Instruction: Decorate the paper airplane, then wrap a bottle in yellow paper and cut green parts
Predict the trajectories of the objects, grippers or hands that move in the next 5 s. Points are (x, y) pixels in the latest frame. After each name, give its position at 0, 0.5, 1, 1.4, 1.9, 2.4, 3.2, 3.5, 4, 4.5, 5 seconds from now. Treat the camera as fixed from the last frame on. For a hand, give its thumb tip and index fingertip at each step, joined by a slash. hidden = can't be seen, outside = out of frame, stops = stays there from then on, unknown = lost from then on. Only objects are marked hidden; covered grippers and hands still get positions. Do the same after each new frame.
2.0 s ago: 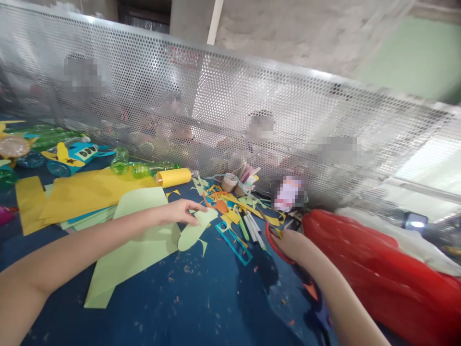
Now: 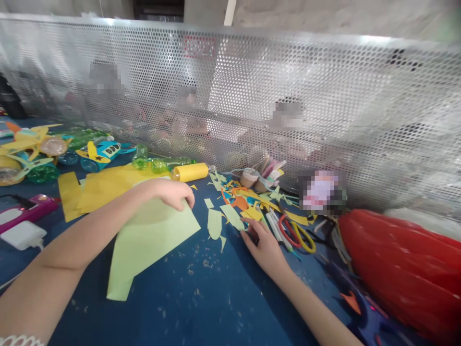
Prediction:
large light green paper sheet: (150, 236) (215, 177) (226, 240) (221, 256) (210, 269) (211, 260) (167, 252) (172, 245) (230, 213) stops
left hand: (182, 208)/(193, 211) (188, 146)/(192, 130) (233, 321)/(248, 328) (221, 337)/(242, 334) (206, 216)/(209, 200) (200, 184)/(201, 196) (195, 179)/(189, 187) (201, 171)/(201, 181) (244, 180)/(246, 180) (198, 214)/(202, 209) (197, 209)/(199, 202)
right hand: (242, 230)/(239, 221) (241, 249)/(245, 213) (251, 230)/(245, 222) (245, 230)/(245, 209) (249, 226)/(254, 223) (252, 223)/(257, 214) (231, 249)/(221, 240) (231, 257)/(223, 258) (239, 246)/(234, 248) (257, 239)/(257, 238) (254, 237)/(260, 238)

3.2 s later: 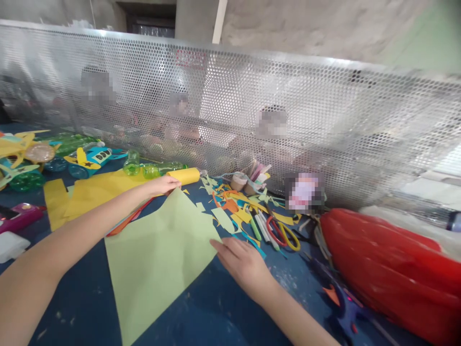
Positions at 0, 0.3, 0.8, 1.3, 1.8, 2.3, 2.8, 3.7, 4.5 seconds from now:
large light green paper sheet: (158, 258) (163, 249) (219, 215) (224, 219) (221, 219) stops
left hand: (186, 184)/(181, 192) (193, 176)/(193, 185) (232, 184)/(234, 183) (189, 218)/(194, 213) (188, 213)/(191, 206) (188, 210)/(191, 203) (189, 211)/(190, 202) (193, 219)/(199, 226) (197, 233)/(203, 231)
right hand: (221, 251)/(211, 243) (221, 258)/(213, 260) (229, 248)/(224, 250) (246, 240)/(246, 240) (244, 238)/(250, 240) (246, 235)/(252, 232) (246, 236)/(248, 232) (246, 236)/(246, 239) (246, 235)/(243, 234)

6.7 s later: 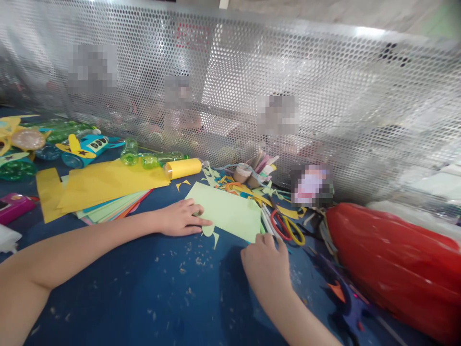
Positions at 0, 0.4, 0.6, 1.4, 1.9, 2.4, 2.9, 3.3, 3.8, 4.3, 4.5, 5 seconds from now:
red and yellow scissors: (285, 225) (285, 225) (285, 225) (285, 225) (285, 225) (285, 225) (285, 225) (285, 225) (285, 225) (279, 220) (278, 223) (258, 223)
large light green paper sheet: (223, 210) (222, 208) (224, 209) (222, 210) (218, 209) (227, 193) (233, 205) (215, 206) (216, 202) (211, 198) (211, 197) (195, 161)
left hand: (201, 231)/(211, 225) (201, 231)/(212, 225) (201, 231)/(212, 225) (187, 200)/(180, 210) (185, 188)/(185, 193) (175, 174)/(185, 174) (180, 175)/(210, 196) (179, 175)/(208, 191) (197, 195)/(198, 195) (193, 191)/(193, 194) (193, 190)/(192, 194) (177, 164)/(178, 167)
right hand: (252, 250)/(249, 256) (237, 236)/(236, 228) (224, 241)/(222, 229) (225, 241)/(224, 229) (235, 229)/(240, 213) (266, 223)/(269, 224) (248, 218)/(246, 215) (248, 218)/(252, 218) (251, 215)/(255, 226) (278, 223)/(281, 227) (279, 226)/(282, 229) (262, 211)/(244, 224)

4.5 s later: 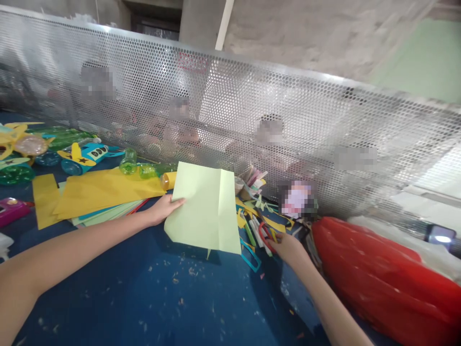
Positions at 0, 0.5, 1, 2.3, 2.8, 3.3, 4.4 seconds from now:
red and yellow scissors: (268, 235) (248, 232) (240, 241) hidden (239, 240) stops
large light green paper sheet: (205, 208) (191, 173) (198, 176) (198, 176) (204, 182) (207, 185) (208, 185)
left hand: (189, 200)/(188, 204) (175, 175)/(176, 177) (179, 178)/(181, 179) (180, 177)/(182, 178) (184, 182)/(185, 184) (186, 184)/(188, 186) (187, 184)/(188, 189)
right hand: (269, 238)/(271, 240) (252, 221)/(236, 234) (236, 232)/(232, 255) unknown

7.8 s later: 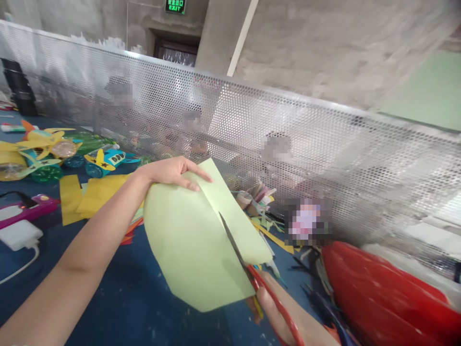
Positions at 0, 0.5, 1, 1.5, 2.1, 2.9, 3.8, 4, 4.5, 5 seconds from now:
red and yellow scissors: (254, 276) (255, 275) (255, 273) (249, 276) (247, 277) hidden (245, 279) stops
large light green paper sheet: (202, 238) (204, 237) (208, 236) (200, 243) (198, 247) (197, 252) (197, 262) (197, 262) (194, 263) (194, 270)
left hand: (198, 190)/(211, 181) (197, 190)/(210, 180) (195, 192)/(212, 178) (195, 206)/(221, 189) (195, 211)/(223, 192) (194, 211)/(222, 191) (200, 225)/(233, 204) (198, 224)/(232, 204) (198, 225)/(233, 202) (202, 233)/(239, 210)

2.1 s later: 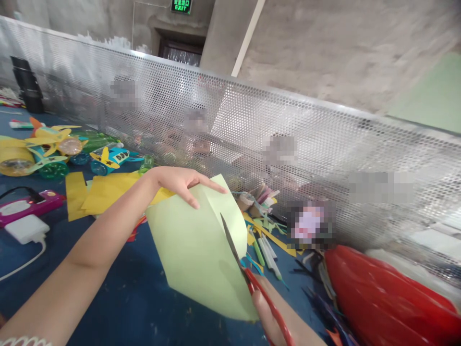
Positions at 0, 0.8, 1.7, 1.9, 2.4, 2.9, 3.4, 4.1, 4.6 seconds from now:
large light green paper sheet: (202, 246) (200, 251) (201, 261) (200, 261) (198, 262) (198, 269) (196, 269) (199, 272) (199, 276)
left hand: (199, 210)/(227, 192) (198, 210)/(226, 192) (204, 225)/(237, 204) (203, 224)/(236, 204) (202, 224)/(237, 203) (205, 232)/(243, 210) (206, 234)/(244, 210) (208, 234)/(247, 209) (210, 238)/(245, 215)

